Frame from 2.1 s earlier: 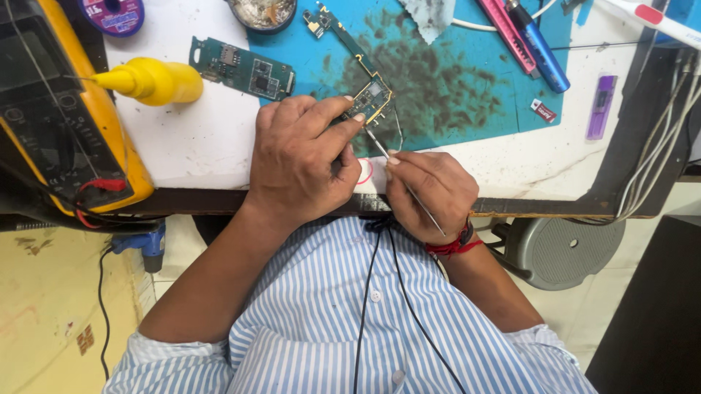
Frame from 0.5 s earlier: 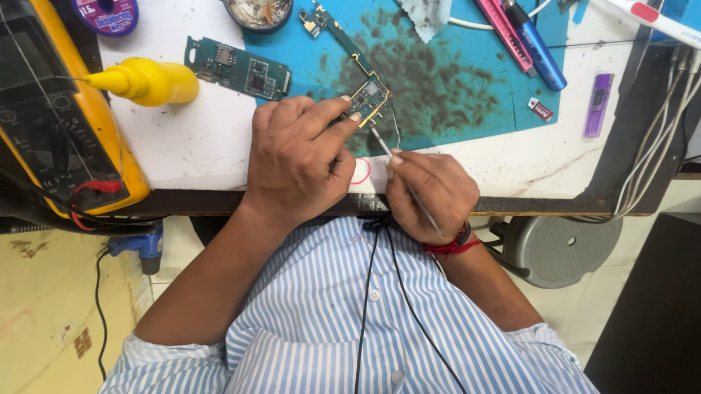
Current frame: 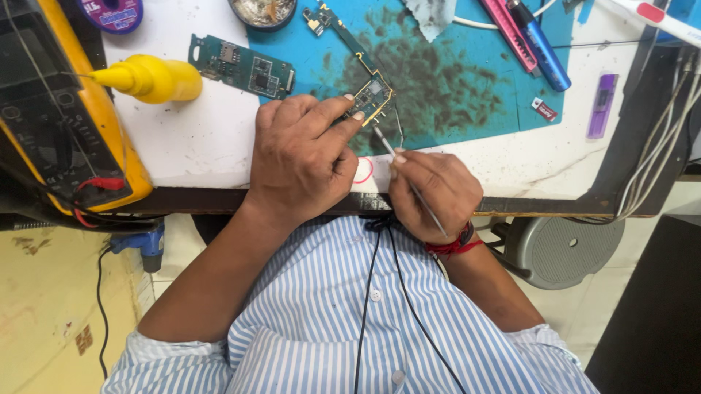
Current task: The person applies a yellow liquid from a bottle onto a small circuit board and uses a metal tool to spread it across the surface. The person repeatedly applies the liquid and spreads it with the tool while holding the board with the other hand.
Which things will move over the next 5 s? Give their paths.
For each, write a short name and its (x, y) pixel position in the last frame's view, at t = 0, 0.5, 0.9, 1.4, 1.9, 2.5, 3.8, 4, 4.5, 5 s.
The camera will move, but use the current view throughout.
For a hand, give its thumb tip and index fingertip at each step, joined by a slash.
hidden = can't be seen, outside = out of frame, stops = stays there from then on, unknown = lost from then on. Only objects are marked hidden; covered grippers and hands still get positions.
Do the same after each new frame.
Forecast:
metal tweezers: (410, 183) (408, 181) (409, 181) (413, 175) (414, 175) (416, 172) stops
right hand: (395, 166)/(398, 157) (397, 166)/(400, 158) (395, 166)/(400, 158) (398, 160)/(403, 151) (402, 157)/(407, 149) (404, 153)/(409, 146) stops

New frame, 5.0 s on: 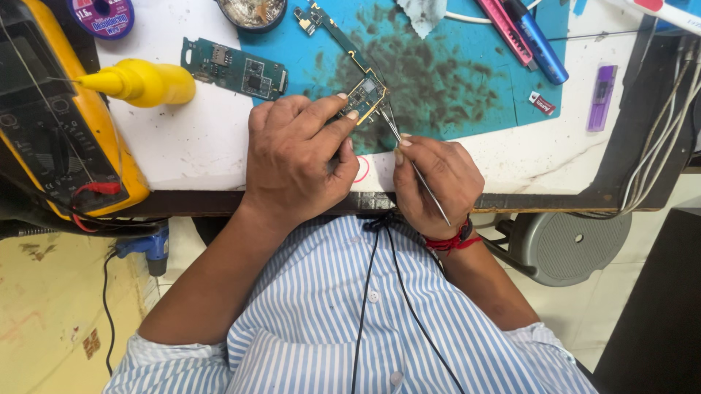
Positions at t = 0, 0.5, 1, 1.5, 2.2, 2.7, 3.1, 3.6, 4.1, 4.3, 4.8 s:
metal tweezers: (415, 167) (419, 167) (414, 166) (415, 168) (411, 170) (418, 168) (425, 163) (437, 167) (458, 157) (456, 152) (435, 165)
left hand: (347, 145)/(350, 116) (347, 145)/(351, 116) (346, 146)/(350, 117) (346, 144)/(352, 116) (347, 145)/(353, 117) (345, 147)/(352, 117) (345, 146)/(351, 117) (365, 151)/(356, 108) (340, 138)/(350, 123) (349, 144)/(332, 145) (349, 137)/(341, 130)
right hand: (402, 149)/(407, 141) (404, 147)/(410, 138) (400, 150)/(405, 140) (400, 151)/(404, 141) (396, 153)/(400, 146) (401, 151)/(406, 143) (408, 149)/(413, 142) (418, 160)/(420, 150) (453, 152)/(452, 137) (442, 152)/(455, 130) (411, 160)/(420, 140)

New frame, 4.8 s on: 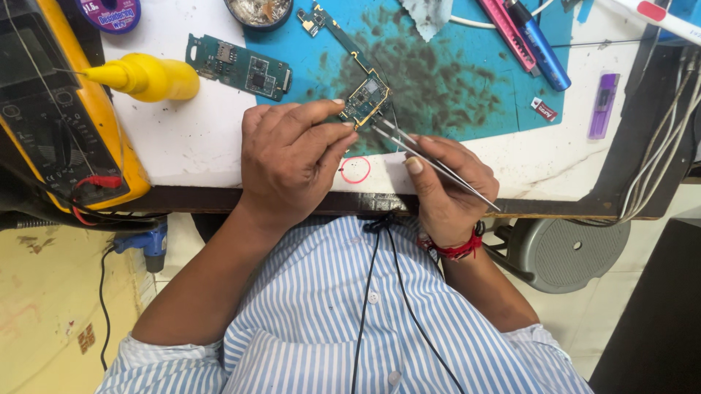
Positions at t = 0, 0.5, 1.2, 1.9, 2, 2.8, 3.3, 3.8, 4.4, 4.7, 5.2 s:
metal tweezers: (437, 166) (425, 169) (428, 170) (450, 157) (453, 152) (454, 147) (454, 148) (465, 146) (444, 149) stops
yellow squeeze bottle: (150, 78) (150, 78) (150, 78) (159, 76) (227, 94) (298, 84) (296, 87) (165, 105) (135, 116) stops
left hand: (352, 137)/(344, 129) (357, 148)/(347, 137) (362, 152)/(351, 137) (214, 82)/(147, 36) (262, 96)/(212, 48) (282, 82)/(312, 59) (280, 87)/(311, 65) (205, 97)/(155, 73) (199, 149)/(45, 164) (350, 168)/(342, 136) (371, 134)/(366, 102)
right hand: (413, 160)/(423, 141) (399, 163)/(402, 151) (398, 160)/(401, 152) (429, 148)/(430, 140) (434, 145)/(435, 135) (437, 141)/(437, 131) (436, 141)/(438, 131) (438, 134)/(443, 126) (414, 133)/(420, 123) stops

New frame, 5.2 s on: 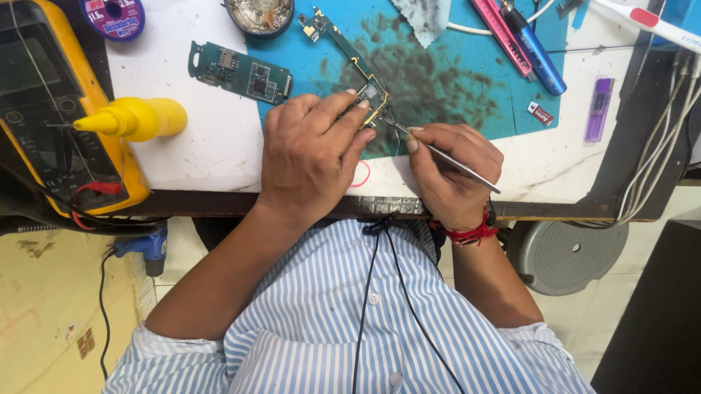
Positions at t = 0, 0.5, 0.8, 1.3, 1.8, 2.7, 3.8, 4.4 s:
right hand: (416, 136)/(420, 126) (418, 133)/(424, 124) (419, 131)/(425, 122) (416, 136)/(423, 127) (413, 141)/(419, 132) (412, 141)/(417, 132) (404, 146)/(408, 138) (406, 141)/(412, 130)

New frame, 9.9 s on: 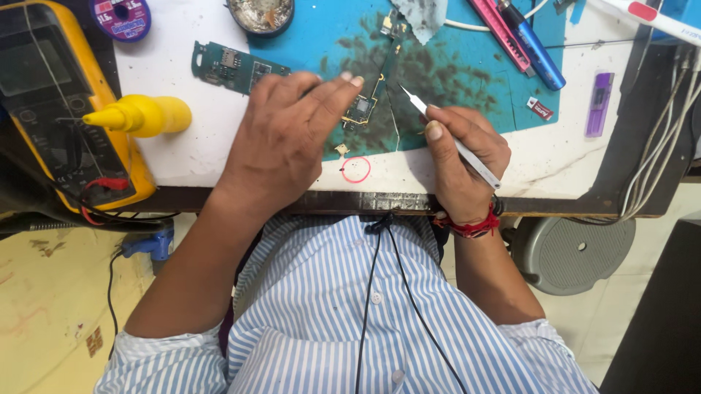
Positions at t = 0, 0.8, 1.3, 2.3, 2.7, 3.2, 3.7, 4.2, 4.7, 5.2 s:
metal tweezers: (452, 138) (422, 156) (422, 158) (424, 155) (423, 156) (425, 153) (426, 150) (423, 159) stops
left hand: (316, 125)/(349, 82) (350, 129)/(354, 102) stops
right hand: (431, 127)/(432, 108) (405, 147)/(404, 133) (407, 149)/(405, 135) (406, 152)/(403, 136) (405, 150)/(404, 136) (406, 149)/(404, 135) (409, 146)/(407, 132) (408, 149)/(404, 135) (406, 157)/(402, 141) (405, 158)/(400, 143)

